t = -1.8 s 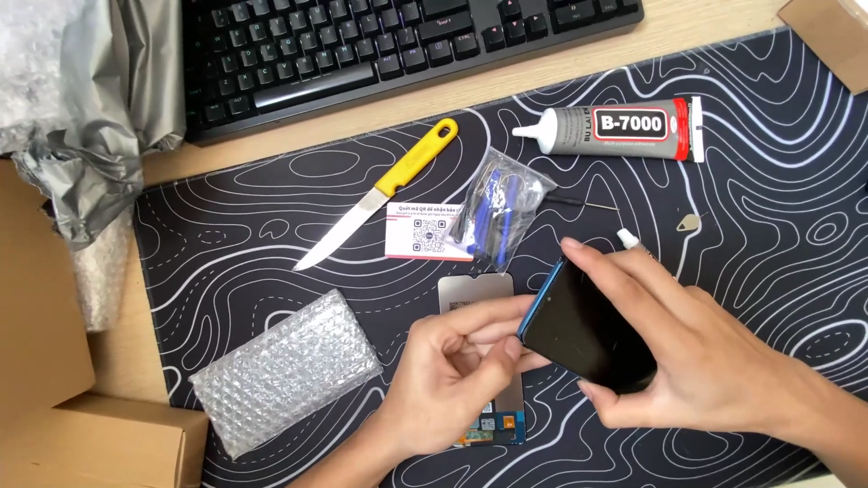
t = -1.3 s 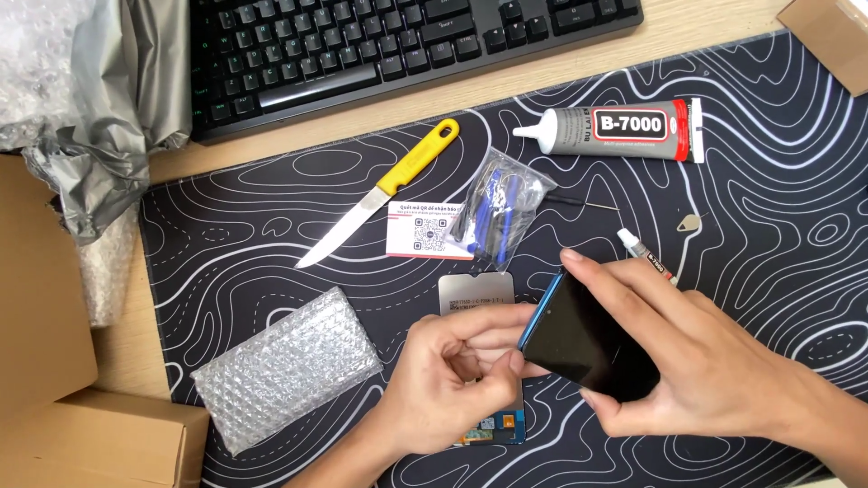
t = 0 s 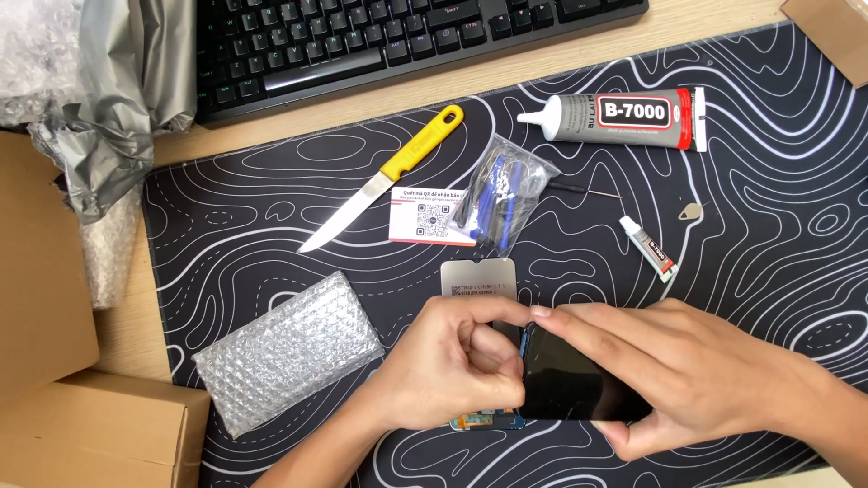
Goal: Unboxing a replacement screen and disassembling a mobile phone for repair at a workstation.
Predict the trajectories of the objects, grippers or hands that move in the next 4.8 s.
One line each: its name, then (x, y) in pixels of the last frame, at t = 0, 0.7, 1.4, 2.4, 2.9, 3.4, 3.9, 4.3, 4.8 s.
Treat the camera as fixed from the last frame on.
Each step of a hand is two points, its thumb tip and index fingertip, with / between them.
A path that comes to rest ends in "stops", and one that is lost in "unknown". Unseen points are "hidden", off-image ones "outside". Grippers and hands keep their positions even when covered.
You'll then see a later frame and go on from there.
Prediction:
blue smartphone: (586, 375) (603, 337) (622, 335) (632, 330) (565, 307) (541, 318) (537, 318) (541, 317) (608, 308)
metal SIM ejector pin: (690, 211) (690, 211) hidden (684, 225) hidden hidden hidden hidden (653, 193)
left hand: (520, 387)/(545, 345) (526, 327)/(522, 239) (541, 357)/(554, 319) (560, 365)/(564, 325) (551, 332)/(553, 293) (546, 331)/(552, 296) (545, 329)/(551, 297) (548, 332)/(548, 296) (550, 336)/(566, 321)
right hand: (594, 420)/(548, 311) (596, 393)/(546, 314) (667, 220)/(660, 189) (697, 238)/(691, 220) (614, 314)/(595, 302) (572, 331)/(560, 315) (569, 331)/(557, 318) (580, 330)/(566, 328) (661, 210)/(642, 177)

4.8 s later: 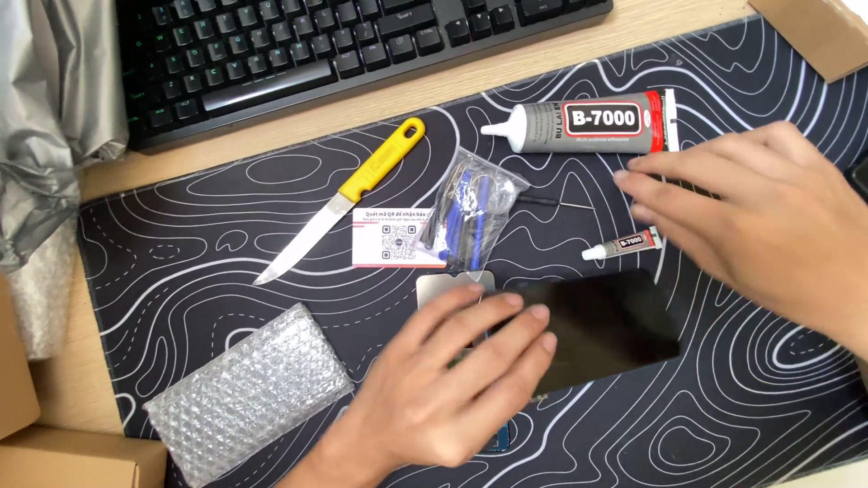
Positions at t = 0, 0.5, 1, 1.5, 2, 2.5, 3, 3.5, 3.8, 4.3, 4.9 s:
blue smartphone: (590, 329) (574, 280) (569, 269) (626, 209) (645, 318) (696, 300) (695, 301) (694, 310) (690, 304) (647, 297) (609, 341)
black SIM tray: hidden hidden hidden (461, 281) (445, 289) hidden hidden hidden hidden (247, 254) (248, 254)
left hand: (530, 364)/(546, 344) (503, 301)/(503, 291) (507, 302)/(498, 294) (448, 308)/(453, 296) (428, 304)/(414, 285) (496, 257)/(495, 262) (484, 227)/(504, 250) (486, 255)/(491, 269) (375, 290)/(363, 277) (223, 274)/(216, 275) (533, 383)/(571, 335)
right hand: (642, 214)/(621, 180) (548, 349)/(595, 213) (539, 337)/(607, 204) (577, 287)/(661, 144) (657, 387)/(611, 260) (693, 368)/(618, 251) (692, 369)/(616, 245) (705, 381)/(613, 267) (692, 375)/(612, 264) (624, 365)/(591, 249) (597, 414)/(593, 271)

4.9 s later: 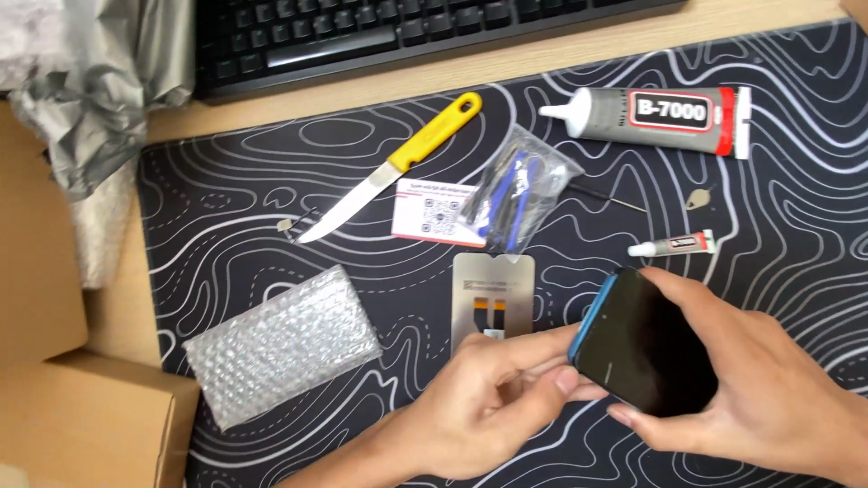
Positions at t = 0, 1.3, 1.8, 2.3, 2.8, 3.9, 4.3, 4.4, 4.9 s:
blue smartphone: (648, 346) (688, 334) stops
small taped cardboard box: (102, 427) outside outside (222, 272) (215, 284) (163, 380) (138, 368) (190, 379) (213, 399)
yellow-handled knife: (393, 165) (393, 165) (460, 123) (633, 354) (636, 383) (538, 366) (552, 431) (569, 424) (638, 398)
left hand: (571, 376)/(615, 333) outside/(250, 458) (198, 246)/(414, 213) (83, 207)/(269, 121) (68, 229)/(252, 124) outside/(179, 185) outside/(193, 177) (31, 357)/(230, 184) (99, 308)/(250, 200)
right hand: (621, 419)/(635, 274) (598, 252)/(568, 187) (505, 129)/(517, 105) (690, 374)/(648, 322) (698, 394)/(646, 355) (575, 391)/(562, 363) (595, 425)/(576, 416) (622, 413)/(593, 405) (767, 411)/(684, 372)

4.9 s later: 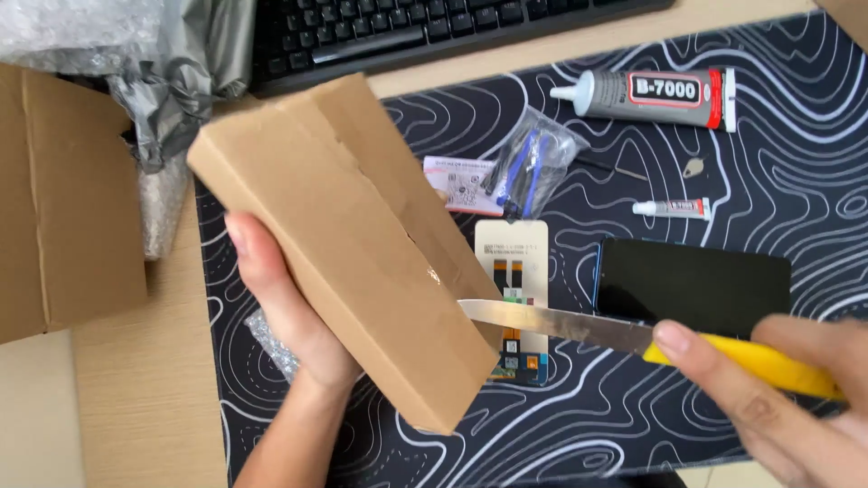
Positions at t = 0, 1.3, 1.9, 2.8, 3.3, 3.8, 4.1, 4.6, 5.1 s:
small taped cardboard box: (346, 251) (450, 317) (472, 312) (516, 413) (606, 261) (658, 257) (662, 252) (606, 254) (621, 278)
yellow-handled knife: (648, 342) (731, 99) (763, 101) stops
left hand: (229, 225)/(329, 157) (368, 216)/(510, 238) (405, 238)/(507, 215) (405, 225)/(452, 230) (475, 325)/(476, 199) (641, 274)/(648, 274) (619, 273)/(596, 293) (609, 324)/(582, 332) (627, 376)/(598, 381)
right hand: (763, 347)/(688, 316) (779, 127)/(764, 78) (512, 292)/(531, 177) outside (666, 312)/(630, 270) (597, 196)/(641, 240) (602, 174)/(580, 222) (596, 248)/(608, 150) (570, 176)/(540, 145)

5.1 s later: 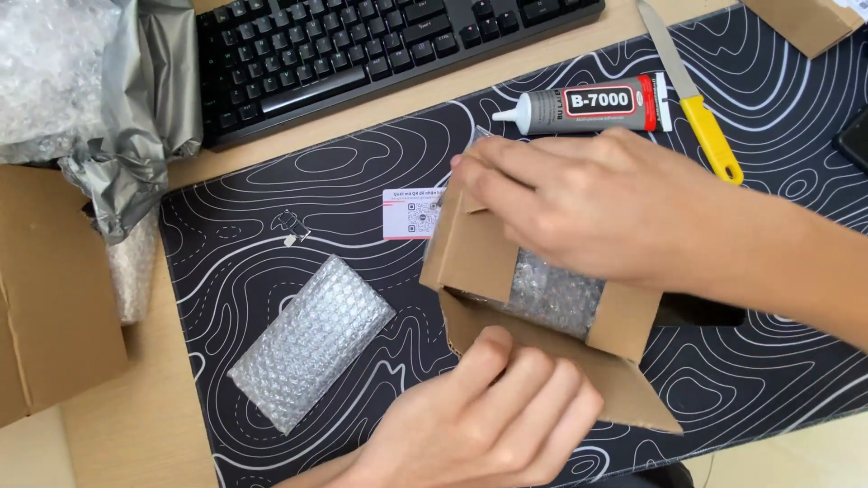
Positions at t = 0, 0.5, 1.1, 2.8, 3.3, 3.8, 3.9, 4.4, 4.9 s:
small taped cardboard box: (549, 291) (531, 300) (518, 272) (509, 233) (315, 391) (100, 461) stops
large bubble wrap sheet: (556, 291) (511, 283) (511, 250) hidden hidden (619, 202) (595, 217) (630, 235) (602, 200)
phone frame in clear plastic sleeve: hidden hidden hidden hidden hidden (620, 201) (596, 216) (629, 237) (624, 284)
left hand: (570, 382)/(550, 388) (535, 327)/(529, 289) (518, 277)/(519, 279) (476, 338)/(446, 182) (316, 450)/(231, 378) (149, 466)/(57, 450) (326, 419)/(251, 362) (526, 251)/(537, 212) (472, 193)/(460, 180)
right hand: (504, 194)/(471, 168) (507, 219)/(450, 187) (577, 355)/(555, 339) unknown

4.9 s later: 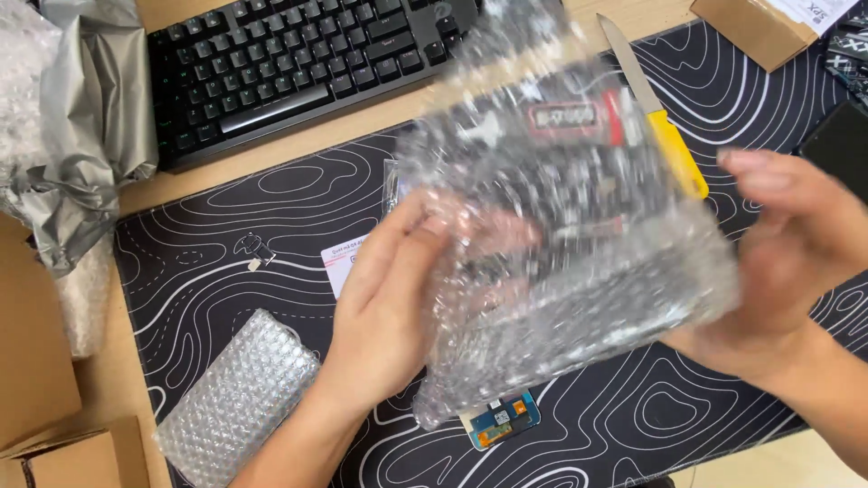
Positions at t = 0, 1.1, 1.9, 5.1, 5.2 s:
large bubble wrap sheet: (563, 237) (272, 296) (291, 251) (83, 439) (83, 439)
phone frame in clear plastic sleeve: (590, 319) (555, 268) (573, 264) (566, 240) (563, 244)
left hand: (434, 229)/(426, 212) (123, 282)/(179, 230) outside/(199, 485) (272, 406)/(239, 397) (375, 386)/(363, 349)
right hand: (597, 288)/(743, 189) (635, 217)/(543, 180) (568, 248)/(548, 250) (607, 209)/(573, 176) (603, 212)/(569, 175)

